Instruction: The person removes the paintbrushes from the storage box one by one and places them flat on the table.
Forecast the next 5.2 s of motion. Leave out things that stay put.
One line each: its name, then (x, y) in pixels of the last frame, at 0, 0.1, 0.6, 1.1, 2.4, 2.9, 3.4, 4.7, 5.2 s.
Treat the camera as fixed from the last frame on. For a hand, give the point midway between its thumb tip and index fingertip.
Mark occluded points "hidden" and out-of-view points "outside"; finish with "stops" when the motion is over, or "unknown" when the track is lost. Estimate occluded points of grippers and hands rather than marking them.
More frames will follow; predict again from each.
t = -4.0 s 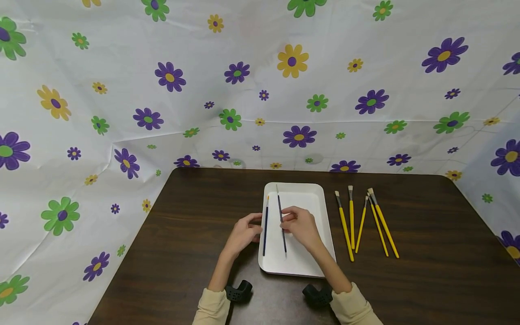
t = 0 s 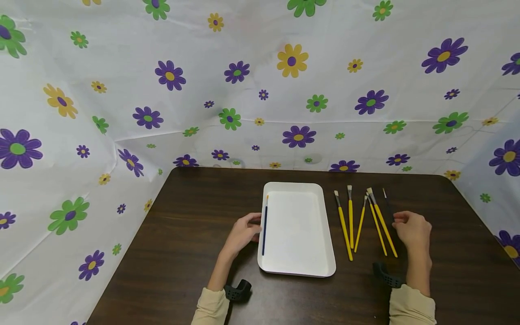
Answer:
right hand: (402, 220) (402, 220) (401, 222) (403, 213) (318, 204) (293, 213) (278, 224) (266, 235) (268, 234)

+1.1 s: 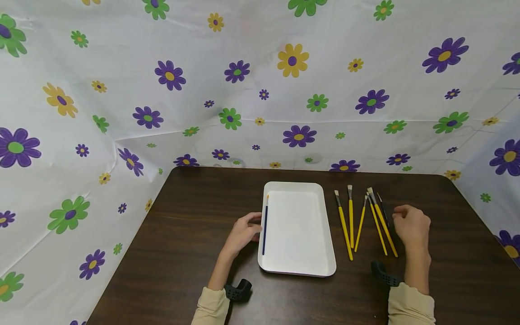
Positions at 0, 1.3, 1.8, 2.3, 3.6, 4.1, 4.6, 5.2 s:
thin dark blue paintbrush: (266, 225) (266, 225) (266, 225) (266, 225) (265, 225) (266, 227) (284, 210) (323, 199)
right hand: (403, 213) (318, 203) (293, 213) (279, 224) (267, 235) (269, 234) (289, 217) (329, 204)

